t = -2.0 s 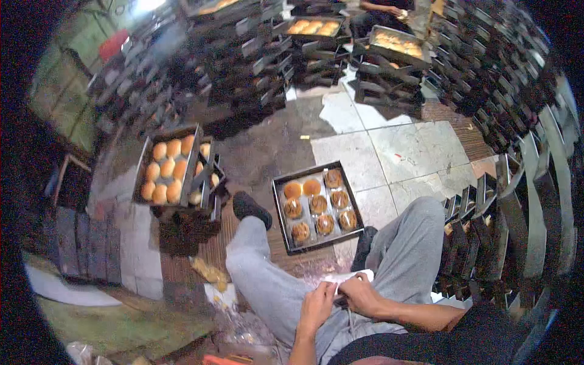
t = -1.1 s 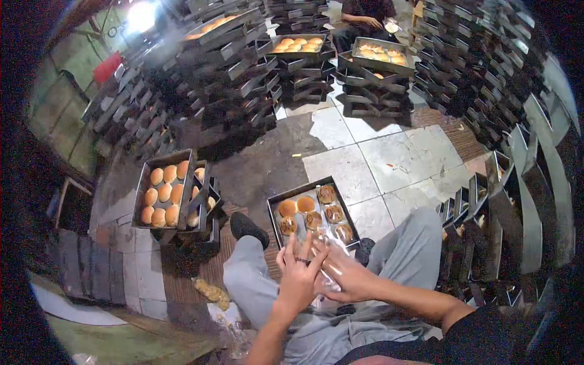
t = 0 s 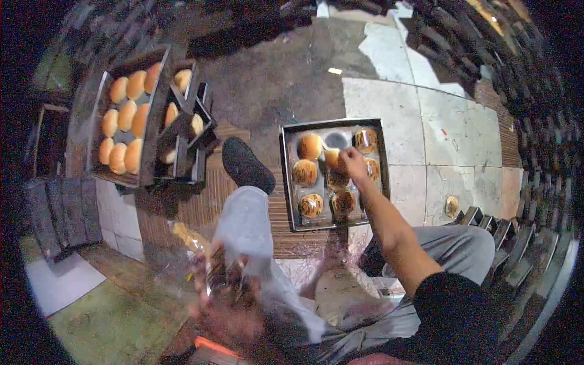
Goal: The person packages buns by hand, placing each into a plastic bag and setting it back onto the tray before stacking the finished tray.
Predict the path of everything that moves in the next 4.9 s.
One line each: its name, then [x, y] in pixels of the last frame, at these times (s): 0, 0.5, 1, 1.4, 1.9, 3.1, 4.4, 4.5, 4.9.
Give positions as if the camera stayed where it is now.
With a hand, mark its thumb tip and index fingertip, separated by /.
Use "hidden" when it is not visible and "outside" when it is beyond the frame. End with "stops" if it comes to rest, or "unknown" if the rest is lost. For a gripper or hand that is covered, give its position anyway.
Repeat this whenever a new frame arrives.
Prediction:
golden round bun: [335, 159] [378, 219] [318, 302] [331, 257] [302, 351] [312, 354] [293, 303] [312, 281] [339, 166]
golden round bun: [310, 146] [394, 195] [375, 176] stops
clear printed plastic bag: [224, 278] [287, 239] [305, 272] [325, 242] [294, 328] [310, 339] [292, 299] [311, 279] [339, 166]
left hand: [193, 282]/[210, 251] [275, 275]/[290, 260] [268, 297]/[297, 274] [308, 283]/[325, 256] [293, 362]/[284, 353] outside [305, 346]/[282, 331] [327, 321]/[314, 310] [346, 304]/[334, 283]
right hand: [341, 152]/[342, 154] [407, 232]/[392, 220] [341, 353]/[339, 352] [333, 350]/[336, 339] outside/[335, 362] outside [311, 301]/[305, 299] [332, 279]/[315, 273] [361, 170]/[356, 173]

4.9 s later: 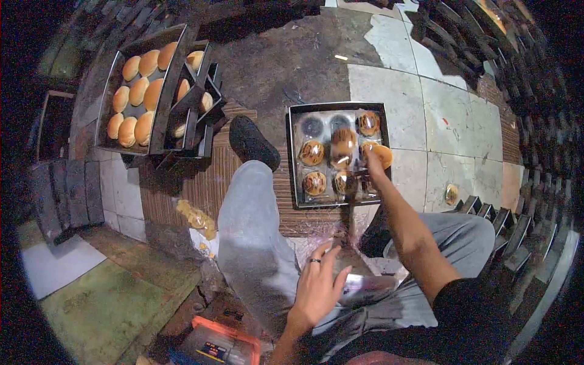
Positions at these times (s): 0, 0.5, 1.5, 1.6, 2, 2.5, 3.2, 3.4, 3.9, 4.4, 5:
golden round bun: [343, 146] [346, 125] stops
golden round bun: [380, 155] [380, 155] [380, 155] [380, 155] [371, 153] [376, 189] [319, 247] [309, 241] [307, 300] [296, 319] [276, 279]
clear printed plastic bag: [343, 146] [346, 125] stops
clear printed plastic bag: hidden [358, 287] [383, 273] [369, 236] [235, 221] [264, 213] [316, 230] [308, 228] [307, 286] [295, 306] [276, 275]
left hand: [348, 272]/[336, 249] [364, 303]/[356, 292] [429, 327]/[442, 312] [384, 293]/[374, 259] [226, 243]/[229, 209] [238, 233]/[253, 205] [295, 274]/[315, 246] [280, 256]/[306, 231] [272, 337]/[296, 306] [275, 358]/[273, 353] [266, 320]/[262, 317]
right hand: [364, 149]/[359, 153] [368, 304]/[368, 295] [392, 326]/[419, 293] [359, 330]/[377, 295] [368, 155]/[376, 146] [398, 196]/[383, 183] [334, 308]/[323, 302] [328, 309]/[317, 302] [345, 336]/[340, 331] [333, 334]/[332, 330] [297, 284]/[298, 289]

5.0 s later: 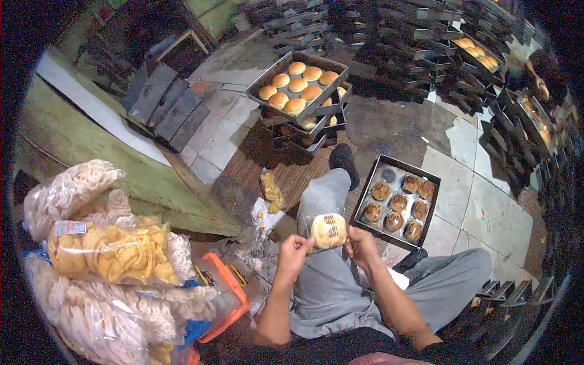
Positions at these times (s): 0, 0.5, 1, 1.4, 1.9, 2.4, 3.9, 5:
golden round bun: [328, 231] [405, 217] [389, 176] stops
clear printed plastic bag: [328, 231] [404, 218] [389, 176] stops
left hand: [312, 240]/[308, 241] [389, 234]/[390, 228] [395, 234]/[390, 225] [398, 223]/[399, 212] [355, 322]/[360, 286] outside outside outside
right hand: [350, 227]/[346, 234] [431, 213]/[411, 205] [400, 182]/[413, 188] [400, 237]/[402, 238] [397, 228]/[399, 226] [394, 239]/[396, 238] stops

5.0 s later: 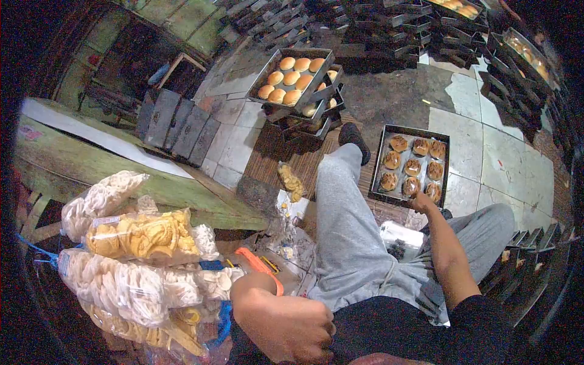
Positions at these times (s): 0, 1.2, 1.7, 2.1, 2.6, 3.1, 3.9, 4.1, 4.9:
left hand: [279, 351]/[292, 347] [333, 254]/[333, 242] [339, 247]/[335, 229] [345, 232]/[336, 211] [351, 225]/[336, 202] [346, 220]/[323, 196] [344, 167]/[312, 153] [335, 153]/[311, 139] [378, 142]/[370, 120]
right hand: [410, 202]/[412, 200] [400, 200]/[407, 202] [405, 196]/[412, 193] [405, 199]/[411, 194] [405, 203]/[410, 204] [406, 208]/[408, 207] [442, 205]/[443, 206] [439, 209]/[439, 210] unknown

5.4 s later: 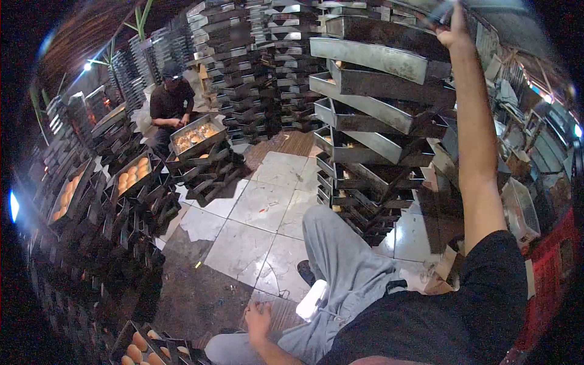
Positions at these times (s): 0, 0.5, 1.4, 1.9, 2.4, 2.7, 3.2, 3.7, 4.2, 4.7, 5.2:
golden round bun: outside outside outside outside [175, 310] [198, 284] [206, 281] stops
clear printed plastic bag: hidden hidden hidden hidden hidden hidden hidden hidden [287, 317] [292, 301] [263, 303]
stack of metal trays with plain buns: [151, 349] [151, 349] [151, 349] outside [181, 314] [200, 290] [208, 285] stops
left hand: [269, 306]/[257, 305] [269, 307]/[261, 309] [219, 316]/[210, 312] [215, 327]/[197, 317] [247, 328]/[252, 337] [255, 315]/[258, 325] [246, 307]/[250, 315] [272, 305]/[271, 306] [286, 318]/[282, 321] [285, 305]/[282, 307] [248, 299]/[228, 302]
right hand: outside [444, 104]/[422, 96] [223, 349]/[213, 349] [204, 342]/[203, 342] [232, 287]/[231, 286] [265, 276]/[263, 275] [285, 285]/[283, 282] [297, 312]/[290, 309] [296, 311]/[289, 311] [287, 291]/[282, 288] [282, 321]/[243, 302]

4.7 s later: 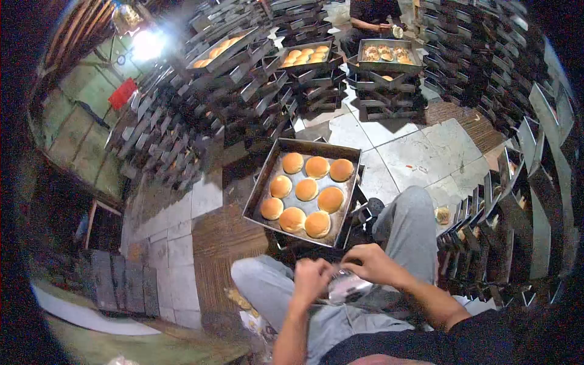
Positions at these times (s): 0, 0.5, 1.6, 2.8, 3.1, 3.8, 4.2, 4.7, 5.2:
golden round bun: [307, 189] [307, 189] [300, 242] [271, 287] [265, 293] [274, 291] [284, 303] [302, 219] [298, 191]
clear printed plastic bag: [341, 278] [318, 263] [258, 246] [272, 288] [267, 292] [270, 286] [284, 303] [302, 219] [298, 191]
left hand: [335, 273]/[332, 272] [305, 251]/[292, 234] [234, 244]/[243, 239] [259, 299]/[272, 291] [250, 298]/[245, 296] [233, 288]/[234, 293] [271, 317]/[269, 319] [281, 272]/[278, 262] [329, 283]/[327, 284]
right hand: [346, 271]/[345, 264] [311, 288]/[302, 248] [300, 239]/[301, 225] [280, 284]/[277, 281] [268, 286]/[266, 283] [256, 261]/[261, 262] [292, 290]/[297, 297] [307, 205]/[310, 199] [339, 294]/[332, 285]

